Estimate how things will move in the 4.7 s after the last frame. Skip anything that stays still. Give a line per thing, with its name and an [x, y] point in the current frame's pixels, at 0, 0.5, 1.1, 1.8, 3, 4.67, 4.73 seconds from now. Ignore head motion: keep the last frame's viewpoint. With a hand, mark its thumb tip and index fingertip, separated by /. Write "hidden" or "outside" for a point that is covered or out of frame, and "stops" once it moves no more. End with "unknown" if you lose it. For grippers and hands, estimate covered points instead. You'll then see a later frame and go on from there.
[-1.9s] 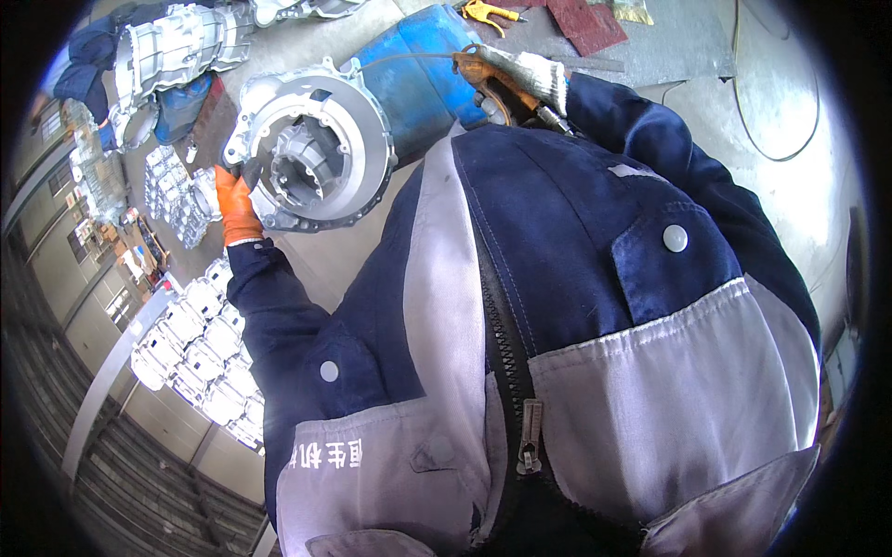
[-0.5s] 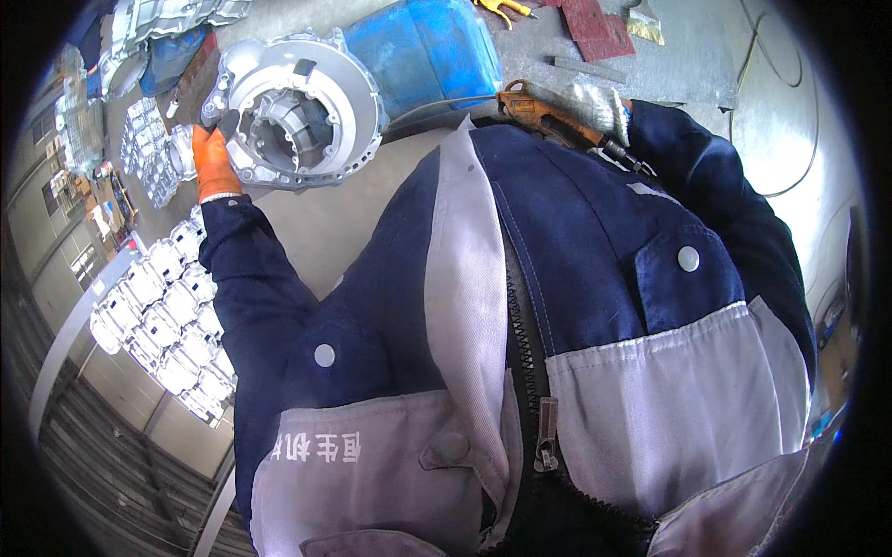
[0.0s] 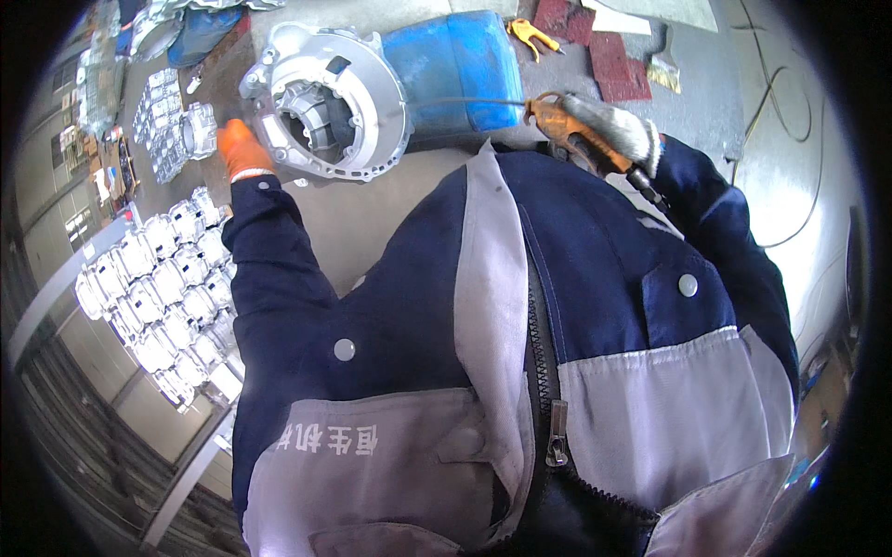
orange air blow gun with long nozzle: [564, 128] [549, 109] [537, 102] [344, 151] [398, 209] [562, 218] [564, 213]
silver aluminium bell housing: [326, 106] [314, 111] [282, 136] [206, 206] [218, 150] hidden hidden
left hand: [246, 109]/[246, 108] [293, 136]/[287, 115] [269, 143]/[280, 127] [206, 190]/[205, 189] [246, 144]/[248, 144] outside outside
right hand: [587, 102]/[541, 124] [543, 39]/[511, 62] [535, 59]/[518, 65] [326, 129]/[348, 138] [398, 198]/[403, 197] [585, 227]/[549, 209] [594, 217]/[558, 200]

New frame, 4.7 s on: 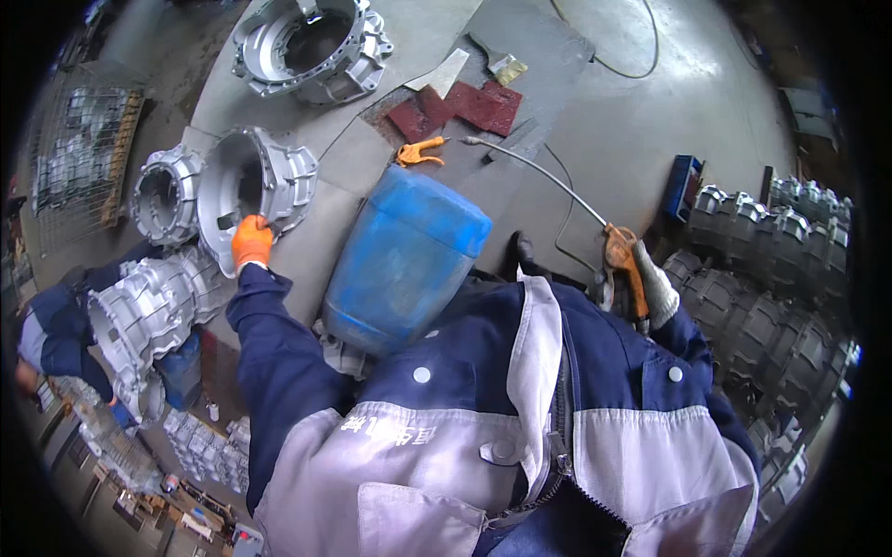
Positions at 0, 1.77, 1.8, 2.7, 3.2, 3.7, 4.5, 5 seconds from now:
orange air blow gun with long nozzle: [623, 259] [616, 119] [616, 120] [584, 143] [577, 146] [579, 143] [597, 119] [610, 105]
silver aluminium bell housing: [252, 194] [415, 253] [418, 254] [412, 255] [415, 254] [416, 256] [418, 260] [432, 254]
left hand: [263, 224]/[256, 223] [484, 264]/[474, 270] [488, 265]/[475, 269] [479, 313]/[453, 301] [481, 309]/[458, 301] [482, 309]/[458, 302] [481, 304]/[463, 304] [454, 253]/[440, 244]
right hand: [641, 240]/[608, 255] [609, 100]/[590, 119] [607, 98]/[591, 121] [576, 121]/[576, 148] [570, 126]/[565, 150] [570, 121]/[568, 146] [592, 94]/[581, 120] [613, 85]/[600, 117]

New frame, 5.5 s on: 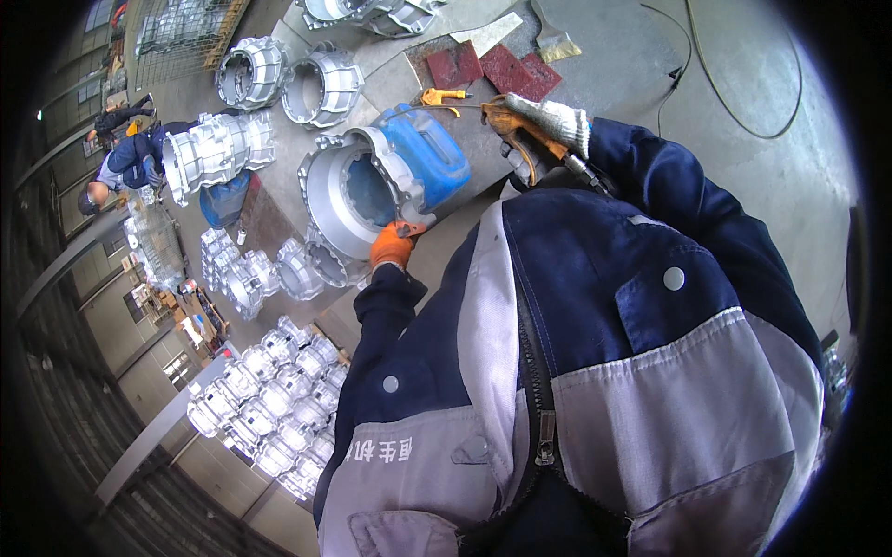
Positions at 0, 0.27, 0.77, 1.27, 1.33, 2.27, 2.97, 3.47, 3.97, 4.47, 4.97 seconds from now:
orange air blow gun with long nozzle: [513, 124] [516, 137] [514, 139] [509, 139] [509, 137] [531, 148] [528, 151] [528, 144] [535, 154] stops
left hand: [418, 229]/[412, 229] [417, 230]/[415, 229] [422, 226]/[409, 231] [421, 226]/[408, 232] [420, 225]/[408, 232] [395, 198]/[383, 192] [395, 204]/[386, 199] [392, 207]/[381, 200] [384, 205]/[372, 198] [384, 206]/[373, 198] [385, 213]/[375, 206]
right hand: [504, 95]/[490, 116] [507, 109]/[494, 128] [507, 113]/[497, 133] [503, 114]/[497, 133] [503, 112]/[496, 131] [528, 124]/[516, 145] [521, 125]/[513, 148] [523, 113]/[516, 143] [533, 139]/[516, 144] [531, 158]/[513, 142] [527, 127]/[515, 147]

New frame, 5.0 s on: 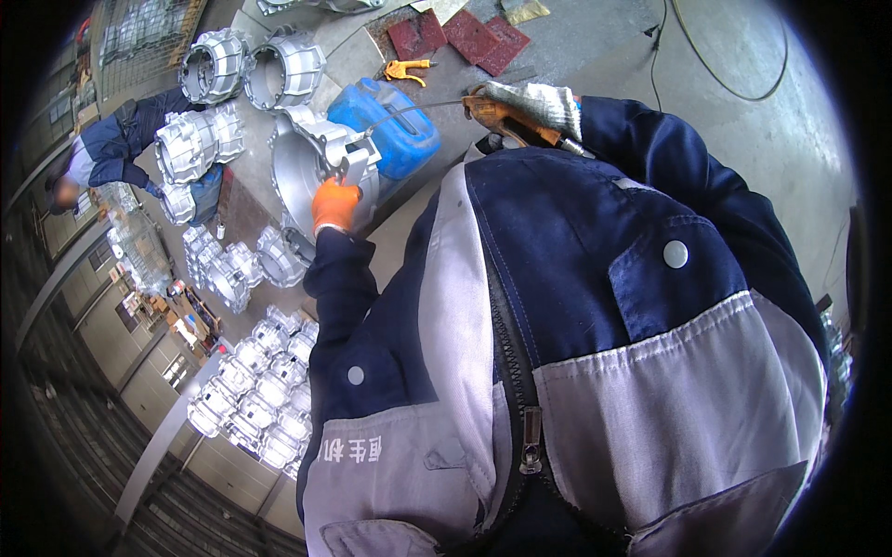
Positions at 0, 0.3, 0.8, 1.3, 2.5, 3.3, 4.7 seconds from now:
orange air blow gun with long nozzle: [496, 114] [494, 117] [490, 107] [469, 103] [368, 106] [370, 72] [292, 105]
silver aluminium bell housing: [322, 170] [325, 174] [331, 183] [332, 184] [341, 163] [329, 179] [291, 207]
left hand: [352, 191]/[342, 185] [358, 199]/[347, 192] [376, 209]/[368, 202] [380, 205]/[373, 199] [276, 172]/[264, 177] [289, 215]/[286, 222] [271, 201]/[267, 214]
right hand: [490, 90]/[479, 112] [483, 98]/[474, 113] [473, 77]/[463, 103] [449, 68]/[443, 94] [344, 76]/[344, 81] [372, 71]/[366, 80] [272, 107]/[346, 103]

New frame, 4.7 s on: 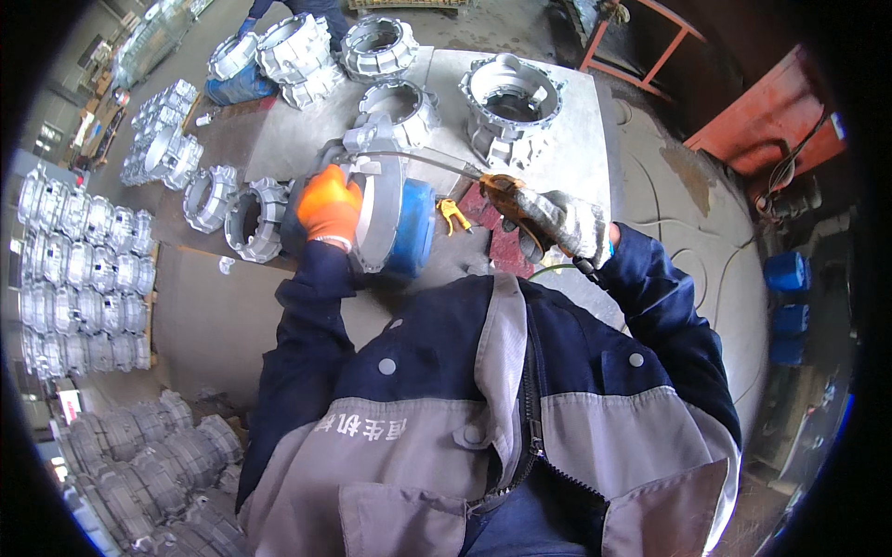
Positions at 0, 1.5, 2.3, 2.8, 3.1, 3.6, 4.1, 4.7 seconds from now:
orange air blow gun with long nozzle: [511, 199] [499, 262] [504, 273] [508, 261] [493, 205] [515, 270] [495, 266] [490, 258]
left hand: [354, 182]/[336, 183] [303, 153]/[285, 164] [300, 155]/[283, 165] [302, 155]/[284, 165] [301, 155]/[284, 165] [299, 154]/[282, 166] [305, 159]/[284, 165] [310, 165]/[292, 167]
right hand: [521, 195]/[515, 227] [511, 263]/[505, 277] [519, 288]/[511, 289] [520, 257]/[501, 269] [514, 209]/[482, 222] [519, 259]/[510, 283] [494, 267]/[498, 291] [493, 249]/[493, 280]

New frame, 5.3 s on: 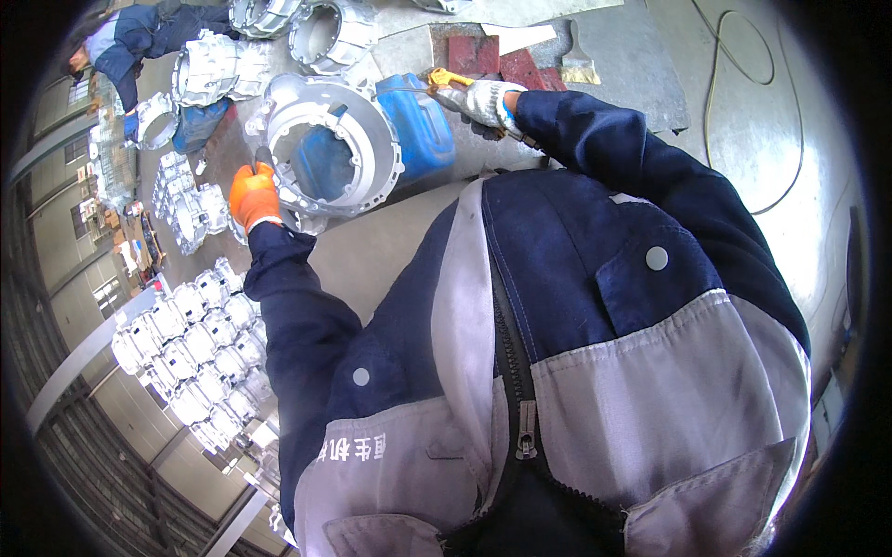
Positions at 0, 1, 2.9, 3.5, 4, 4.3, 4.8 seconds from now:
orange air blow gun with long nozzle: [446, 95] [418, 73] [508, 109] [495, 107] [491, 104] stops
left hand: [262, 163]/[255, 175] [259, 161]/[257, 175] [279, 138]/[269, 120] stops
right hand: [438, 91]/[468, 113] [414, 65]/[434, 98] [506, 80]/[489, 103] [495, 80]/[481, 101] [492, 76]/[480, 100] [491, 67]/[474, 93] [494, 69]/[477, 98]

